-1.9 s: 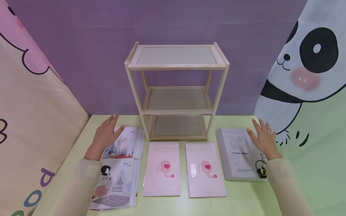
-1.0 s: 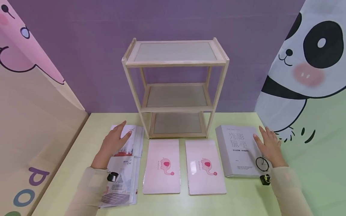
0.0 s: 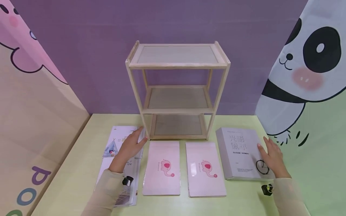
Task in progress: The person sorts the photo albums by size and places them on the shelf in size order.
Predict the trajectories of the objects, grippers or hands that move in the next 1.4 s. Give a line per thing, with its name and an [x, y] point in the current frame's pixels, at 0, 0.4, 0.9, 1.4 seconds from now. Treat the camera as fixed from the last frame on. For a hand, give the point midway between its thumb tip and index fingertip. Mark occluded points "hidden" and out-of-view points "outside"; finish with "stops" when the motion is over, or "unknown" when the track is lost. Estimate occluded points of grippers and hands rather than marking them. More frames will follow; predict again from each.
left hand: [141, 131] [149, 131] [158, 133] [167, 136]
right hand: [254, 140] [255, 143] [255, 146] [257, 148]

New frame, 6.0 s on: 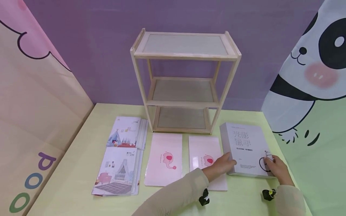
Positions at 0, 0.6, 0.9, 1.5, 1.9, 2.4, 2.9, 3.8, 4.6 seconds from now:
left hand: [231, 156] [226, 155] [228, 156] [227, 157] [227, 157] [225, 158] [225, 160] [223, 160] [217, 163]

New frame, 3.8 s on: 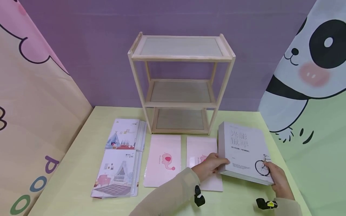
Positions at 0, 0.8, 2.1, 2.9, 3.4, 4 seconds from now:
large white album with bicycle cover: [245, 151] [243, 153] [222, 145] [203, 135] [198, 128] [192, 118]
left hand: [221, 160] [215, 162] [189, 156] [168, 147] [160, 142] [150, 134]
right hand: [255, 161] [259, 166] [237, 157] [224, 149] [222, 143] [222, 133]

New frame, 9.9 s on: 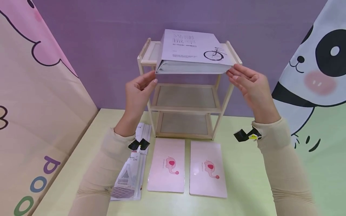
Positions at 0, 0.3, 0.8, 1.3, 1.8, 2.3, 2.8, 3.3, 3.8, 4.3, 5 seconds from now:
left hand: [152, 77] [155, 90] [166, 117] [174, 133] [179, 147] [181, 153] [184, 160] [185, 164] [187, 166] [188, 168] [189, 169]
right hand: [227, 71] [228, 87] [219, 121] [216, 139] [217, 150] [219, 155] [221, 160] [222, 166] [223, 169] [222, 172] [220, 174]

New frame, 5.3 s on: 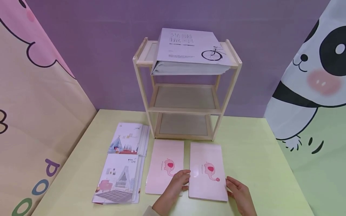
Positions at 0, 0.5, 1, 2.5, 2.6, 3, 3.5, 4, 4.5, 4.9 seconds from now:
pink elephant album: [208, 170] [209, 171] [209, 172] [205, 169] [204, 169] [203, 167] [202, 165] [200, 162] [200, 160] [199, 157]
left hand: [185, 172] [185, 173] [188, 177] [184, 176] [183, 175] [181, 174] [179, 171] [176, 169] [176, 167] [175, 165]
right hand: [221, 177] [221, 179] [221, 180] [217, 180] [216, 180] [216, 179] [216, 176] [214, 173] [216, 171] [215, 170]

